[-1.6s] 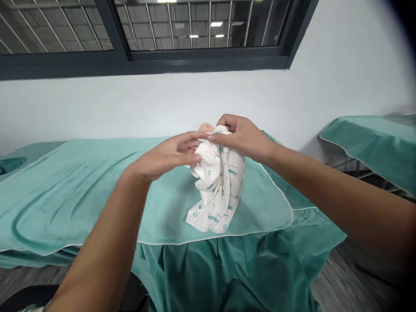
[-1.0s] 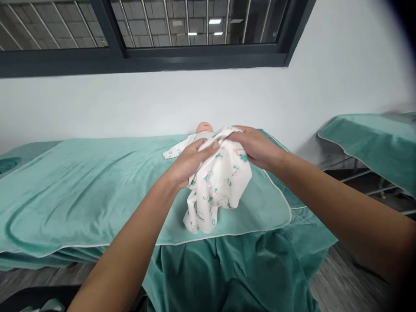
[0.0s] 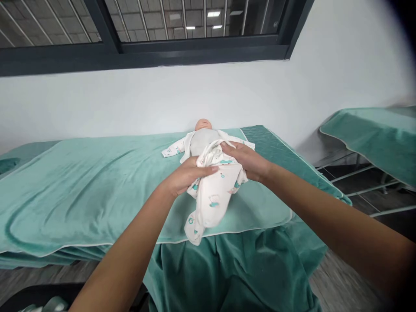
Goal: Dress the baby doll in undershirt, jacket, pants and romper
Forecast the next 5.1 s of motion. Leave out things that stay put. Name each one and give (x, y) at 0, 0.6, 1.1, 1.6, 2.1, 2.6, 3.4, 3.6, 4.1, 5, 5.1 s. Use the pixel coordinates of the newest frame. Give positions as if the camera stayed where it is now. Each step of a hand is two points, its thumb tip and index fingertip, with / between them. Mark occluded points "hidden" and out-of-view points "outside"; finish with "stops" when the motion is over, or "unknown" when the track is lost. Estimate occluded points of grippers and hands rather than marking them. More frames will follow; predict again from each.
white printed baby pants: (213, 186) (216, 181) (215, 205) (219, 191) (212, 171) (206, 170) (206, 173) (207, 173) (206, 173) (205, 170) (206, 167)
left hand: (221, 168)/(223, 163) (214, 157)/(219, 154) (225, 185)/(221, 187) (229, 173)/(230, 168) (218, 149)/(218, 148) (201, 150)/(200, 152) (201, 151)/(202, 152) (204, 160)/(204, 151) (201, 153)/(198, 151) (199, 152)/(199, 155) (203, 156)/(202, 155)
right hand: (221, 144)/(214, 152) (219, 148)/(214, 151) (226, 188)/(226, 188) (232, 171)/(230, 167) (231, 156)/(229, 156) (205, 161)/(203, 156) (203, 158)/(207, 158) (204, 156)/(208, 156) (202, 161)/(205, 159) (204, 165)/(204, 165) (204, 157)/(204, 158)

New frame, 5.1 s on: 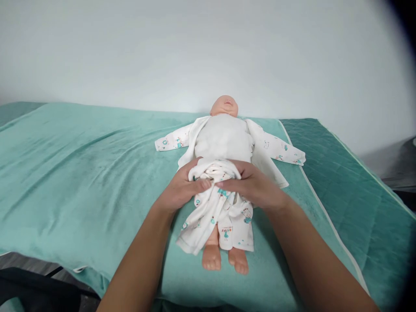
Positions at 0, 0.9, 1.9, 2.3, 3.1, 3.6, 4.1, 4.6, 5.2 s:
white printed baby pants: (216, 206) (231, 239) (223, 246) (218, 245) (215, 207) (221, 206) stops
left hand: (213, 182)/(213, 171) (219, 248)/(223, 251) (197, 267)/(204, 248) (185, 218)/(188, 215) (194, 171)/(198, 167) (184, 172)/(194, 171) (195, 180)/(198, 174) (195, 185)/(193, 181) (193, 175)/(190, 175)
right hand: (216, 186)/(215, 181) (219, 208)/(215, 203) (217, 216)/(215, 212) (213, 227)/(217, 217) (218, 190)/(224, 191) (256, 171)/(250, 178) (249, 187)/(254, 190) (249, 200)/(256, 194) (249, 192)/(257, 195)

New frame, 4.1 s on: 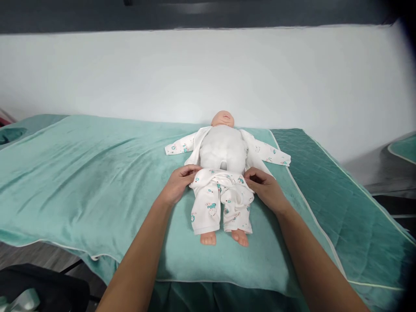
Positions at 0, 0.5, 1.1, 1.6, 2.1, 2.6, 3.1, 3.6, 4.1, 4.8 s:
white printed baby pants: (221, 195) (221, 197) (221, 195) (220, 195) (220, 194) (221, 185) stops
white printed baby jacket: (252, 149) (252, 149) (252, 149) (252, 149) (252, 149) (252, 149) (249, 142) (248, 143) (250, 149) (250, 140)
left hand: (201, 174)/(202, 171) (201, 177)/(199, 175) (199, 170)/(196, 171) (199, 170)/(197, 171) (197, 169)/(195, 170) (200, 148)/(198, 149) (191, 149)/(190, 150) (192, 147)/(187, 150) (173, 152)/(171, 153) (193, 151)/(195, 148)
right hand: (243, 179)/(247, 182) (242, 189)/(248, 185) (243, 183)/(249, 187) (244, 189)/(251, 192) (246, 178)/(249, 185) (245, 143)/(250, 154) (243, 154)/(243, 154) (243, 151)/(243, 154) (257, 157)/(261, 161) (248, 161)/(250, 155)

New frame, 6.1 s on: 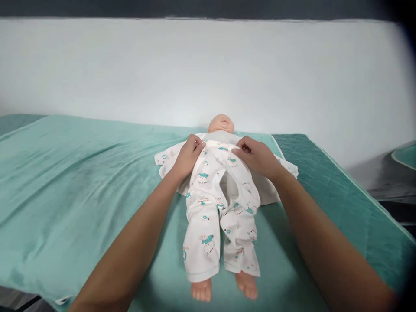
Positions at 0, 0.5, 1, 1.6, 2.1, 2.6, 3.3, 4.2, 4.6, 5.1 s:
left hand: (204, 144)/(201, 145) (200, 155)/(197, 157) (196, 168)/(199, 164) (197, 167)/(196, 164) (203, 168)/(201, 163) (201, 168)/(200, 162) (199, 166)/(199, 166) (205, 158)/(203, 157) (206, 154)/(205, 155) (207, 140)/(205, 143)
right hand: (233, 151)/(240, 153) (241, 150)/(244, 154) (247, 171)/(248, 163) (245, 173)/(245, 168) (239, 170)/(245, 165) (242, 170)/(246, 163) (242, 169)/(245, 165) (240, 161)/(241, 157) (236, 161)/(240, 161) (231, 142)/(235, 146)

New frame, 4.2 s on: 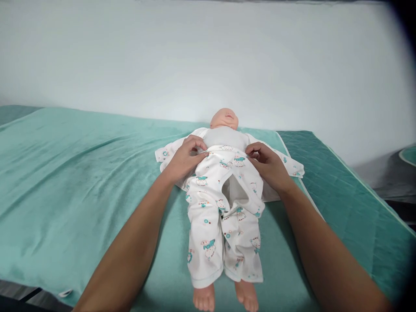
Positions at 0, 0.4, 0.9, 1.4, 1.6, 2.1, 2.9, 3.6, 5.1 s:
white printed baby pants: (224, 211) (223, 211) (224, 204) (223, 206) (223, 204) (224, 204) (225, 205) stops
left hand: (208, 154)/(206, 153) (210, 150)/(209, 151) (210, 136)/(208, 138) (205, 140)/(201, 140) (204, 149)/(202, 149) (199, 150)/(197, 151) (201, 165)/(210, 160) (210, 155)/(214, 153) (210, 153)/(212, 153)
right hand: (245, 158)/(247, 154) (242, 158)/(245, 158) (236, 138)/(240, 142) (244, 146)/(247, 152) (247, 159)/(248, 156) (248, 159)/(246, 156) (243, 161)/(239, 159) (239, 164)/(235, 155) (237, 160)/(235, 154)

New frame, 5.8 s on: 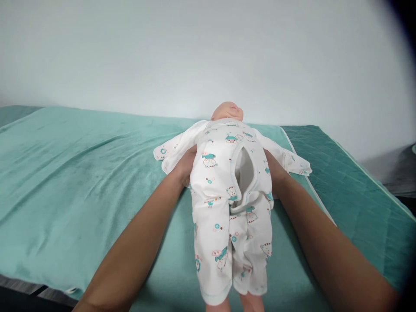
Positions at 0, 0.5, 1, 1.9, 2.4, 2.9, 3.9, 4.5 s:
white printed baby pants: (229, 204) (228, 204) (227, 200) (224, 200) (227, 194) (225, 189) (224, 206) (228, 194)

